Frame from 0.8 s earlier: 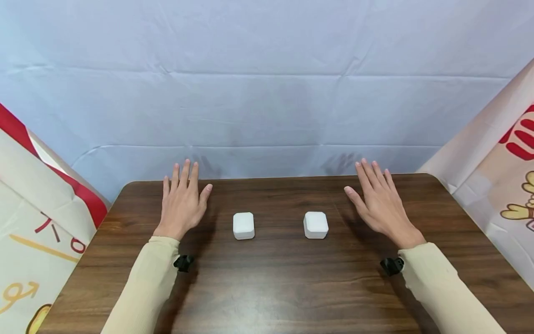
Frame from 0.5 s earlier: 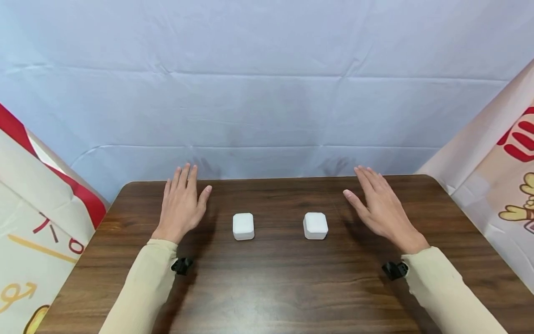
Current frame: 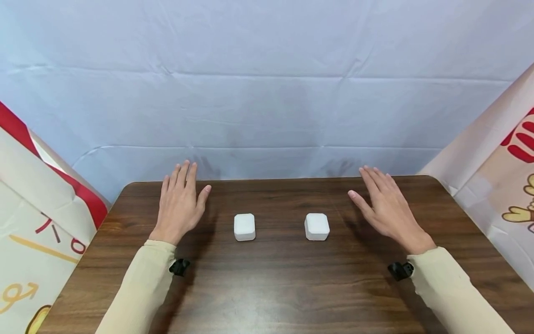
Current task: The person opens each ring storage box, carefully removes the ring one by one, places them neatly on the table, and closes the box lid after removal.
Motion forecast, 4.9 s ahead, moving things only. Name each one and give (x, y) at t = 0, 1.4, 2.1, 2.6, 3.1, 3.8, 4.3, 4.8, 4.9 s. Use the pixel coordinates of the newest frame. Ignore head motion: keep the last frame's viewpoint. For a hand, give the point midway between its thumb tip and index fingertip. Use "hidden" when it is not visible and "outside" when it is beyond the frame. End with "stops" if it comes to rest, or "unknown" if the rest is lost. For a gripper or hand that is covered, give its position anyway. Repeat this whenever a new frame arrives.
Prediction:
left hand: (208, 175) (231, 207) (240, 223) (244, 229) (246, 231) stops
right hand: (361, 182) (337, 212) (304, 231) (286, 234) (282, 236) (272, 233) (266, 231) (262, 230) (261, 230)

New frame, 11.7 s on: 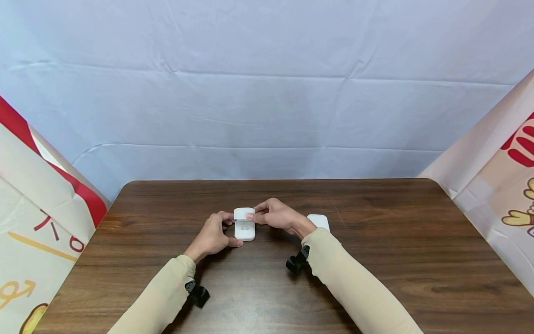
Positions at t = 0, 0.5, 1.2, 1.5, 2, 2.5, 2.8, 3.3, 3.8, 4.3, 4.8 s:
right hand: (255, 213) (255, 212) (259, 209) (262, 211) (261, 222) (257, 227) stops

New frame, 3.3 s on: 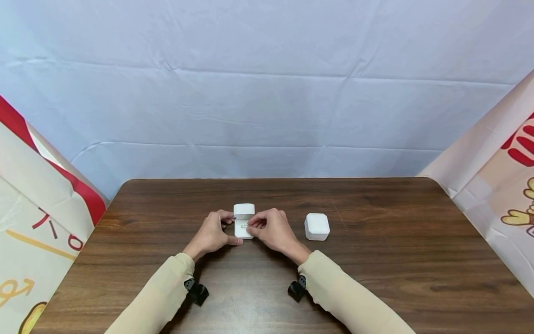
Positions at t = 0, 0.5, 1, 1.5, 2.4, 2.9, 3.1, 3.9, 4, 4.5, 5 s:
silver ring: (244, 226) (244, 226) (244, 227) (244, 226) (244, 226) (245, 228) (246, 228) (250, 240) (250, 244) (252, 259) (253, 262)
right hand: (253, 227) (253, 227) (253, 227) (253, 227) (254, 227) (254, 227) (254, 227) (259, 243) (260, 246) (263, 258) (263, 260)

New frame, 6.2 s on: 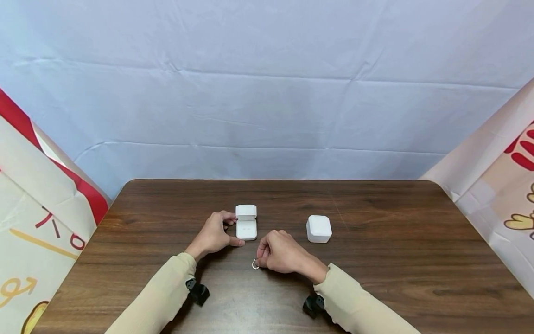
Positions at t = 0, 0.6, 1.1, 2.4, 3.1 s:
right hand: (264, 262) (266, 258) (266, 243) (261, 215) (257, 209)

